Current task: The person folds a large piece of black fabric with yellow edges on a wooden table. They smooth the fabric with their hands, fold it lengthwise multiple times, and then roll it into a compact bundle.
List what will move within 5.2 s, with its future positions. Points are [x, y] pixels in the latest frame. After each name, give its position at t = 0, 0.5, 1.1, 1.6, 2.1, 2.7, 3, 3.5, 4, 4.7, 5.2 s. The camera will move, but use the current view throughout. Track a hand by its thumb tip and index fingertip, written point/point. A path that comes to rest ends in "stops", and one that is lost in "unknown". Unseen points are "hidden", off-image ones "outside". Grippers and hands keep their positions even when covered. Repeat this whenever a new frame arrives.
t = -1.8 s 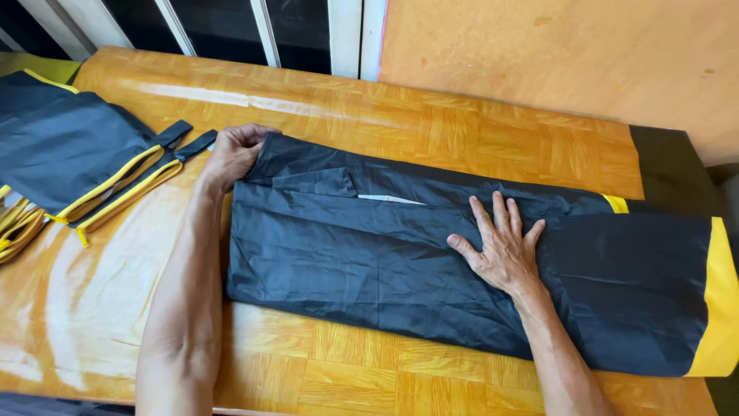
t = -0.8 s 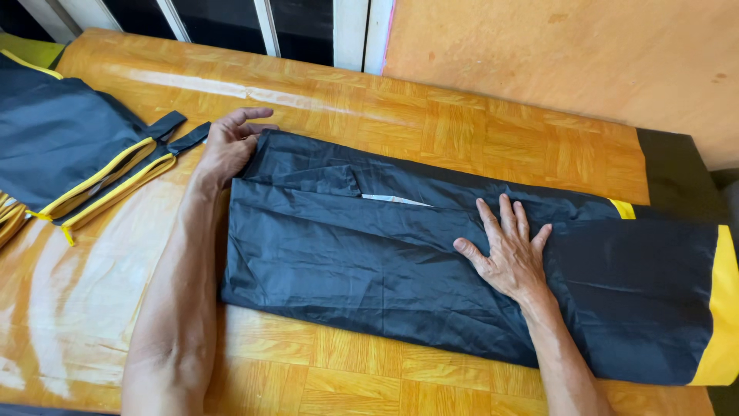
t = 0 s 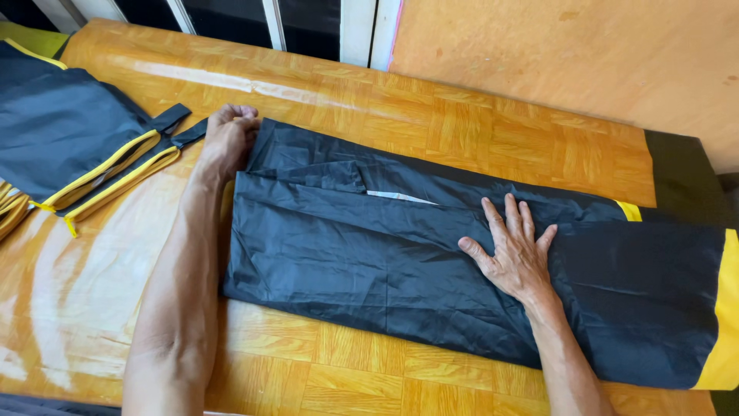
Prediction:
left hand: [252, 114]/[256, 111] [269, 130]/[267, 123] [260, 167]/[262, 166] [252, 179]/[250, 170] [242, 210]/[237, 198] [230, 278]/[220, 246] [224, 276]/[198, 253] [223, 242]/[215, 240] [248, 211]/[234, 215] [246, 189]/[240, 177] [371, 232]/[365, 195]

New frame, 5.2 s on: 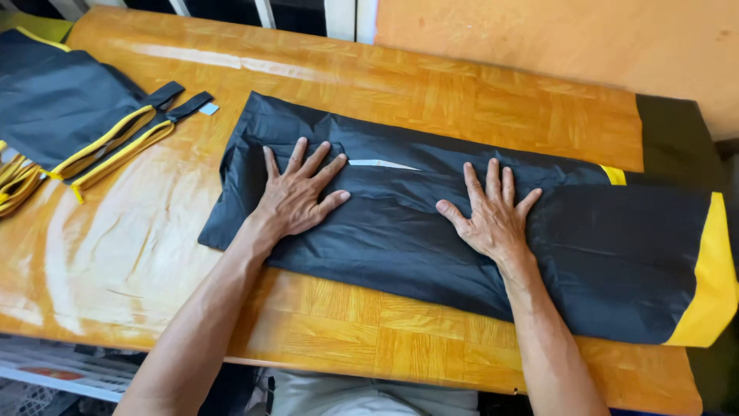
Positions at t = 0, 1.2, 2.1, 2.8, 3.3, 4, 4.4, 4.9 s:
left hand: [349, 193]/[345, 159] [354, 207]/[347, 156] [357, 211]/[349, 156] [358, 214]/[349, 158] [349, 202]/[320, 146] [262, 94]/[250, 89] [231, 85]/[223, 82] [333, 136]/[290, 102]
right hand: [440, 202]/[467, 166] [440, 214]/[468, 179] [386, 287]/[414, 230] [497, 234]/[536, 199] [383, 203]/[415, 158] stops

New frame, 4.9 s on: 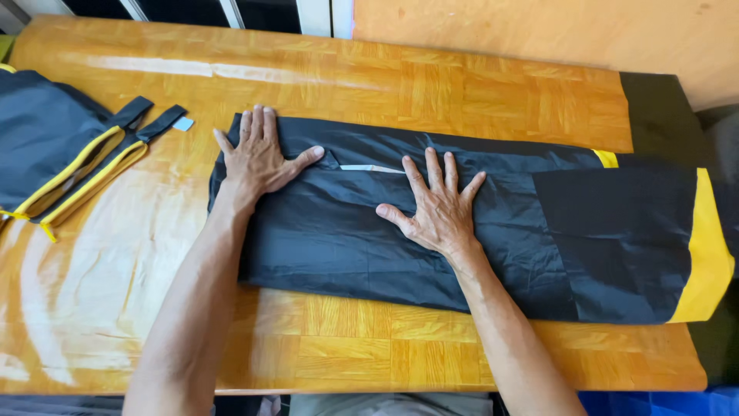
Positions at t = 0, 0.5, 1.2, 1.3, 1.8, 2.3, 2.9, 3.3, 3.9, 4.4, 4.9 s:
left hand: [322, 146]/[270, 113] [274, 111]/[233, 90] [202, 242]/[200, 236] [206, 255]/[203, 246] [178, 241]/[159, 231] [387, 207]/[380, 194] [405, 226]/[394, 182] [406, 227]/[396, 181] [402, 230]/[393, 182] [410, 246]/[393, 181] [412, 247]/[395, 183]
right hand: [380, 210]/[405, 160] [380, 209]/[406, 160] [380, 209]/[405, 161] [379, 210]/[405, 162] [380, 209]/[406, 162] [381, 209]/[409, 158] [549, 204]/[573, 181] [484, 168]/[512, 134] [574, 163]/[608, 148] [522, 255]/[551, 208] [589, 267]/[611, 236]

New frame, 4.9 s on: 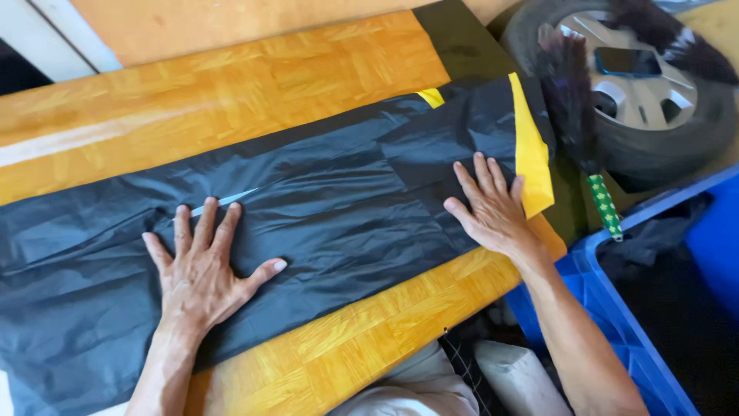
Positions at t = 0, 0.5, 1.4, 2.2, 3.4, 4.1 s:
long black garment with yellow panels and a silver stripe: [307, 222] [302, 225] [297, 242] [304, 269] [283, 281] [282, 279]
left hand: [281, 265]/[235, 206] [279, 267]/[228, 209] [297, 294]/[258, 236] [292, 322]/[264, 279] [291, 356]/[257, 289] [155, 380]/[124, 356]
right hand: [448, 201]/[457, 163] [266, 199]/[232, 123] [274, 213]/[268, 190] [292, 290]/[281, 288] [257, 298]/[245, 241] [255, 308]/[243, 244]

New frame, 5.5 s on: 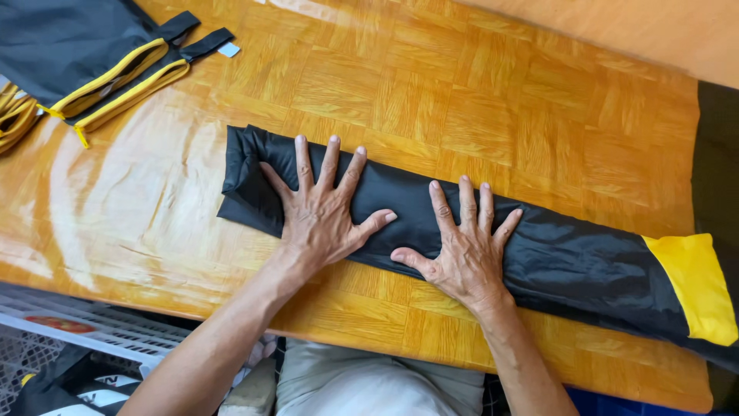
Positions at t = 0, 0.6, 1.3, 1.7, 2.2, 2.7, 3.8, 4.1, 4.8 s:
long black garment with yellow panels and a silver stripe: [448, 228] [447, 231] [444, 230] [444, 231] [428, 224] stops
left hand: [393, 216]/[363, 150] [372, 210]/[361, 157] [355, 206]/[313, 138] [349, 206]/[283, 130] [327, 203]/[271, 117] [350, 227]/[337, 156] [326, 201]/[326, 153] [320, 181]/[294, 134] [326, 202]/[301, 123]
right hand: [393, 258]/[432, 185] [356, 209]/[371, 157] [340, 243]/[362, 173] [336, 252]/[362, 171] [315, 246]/[346, 161] [346, 265]/[383, 172] [322, 200]/[328, 158] [313, 220]/[326, 159] [300, 243]/[326, 157]

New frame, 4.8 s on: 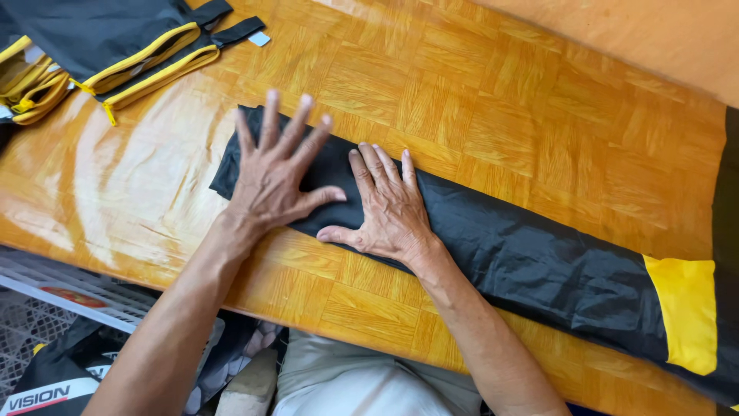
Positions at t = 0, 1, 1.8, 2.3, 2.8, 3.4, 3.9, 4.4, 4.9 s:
long black garment with yellow panels and a silver stripe: [443, 231] [447, 230] [446, 231] [447, 231] [456, 234] [454, 235] [444, 230] [465, 236] [462, 232]
left hand: [348, 198]/[330, 118] [360, 235]/[366, 151] [442, 269]/[444, 178] [471, 282]/[491, 204] [468, 285]/[490, 205] [493, 296]/[523, 223] [471, 284]/[500, 214] [613, 291]/[628, 252] [617, 298]/[633, 259]
right hand: [319, 237]/[350, 154] [335, 248]/[366, 157] [433, 277]/[479, 194] [510, 281]/[577, 225] [555, 292]/[628, 247] [532, 284]/[606, 241] [547, 284]/[614, 243] [613, 285]/[668, 252] outside/[708, 336]

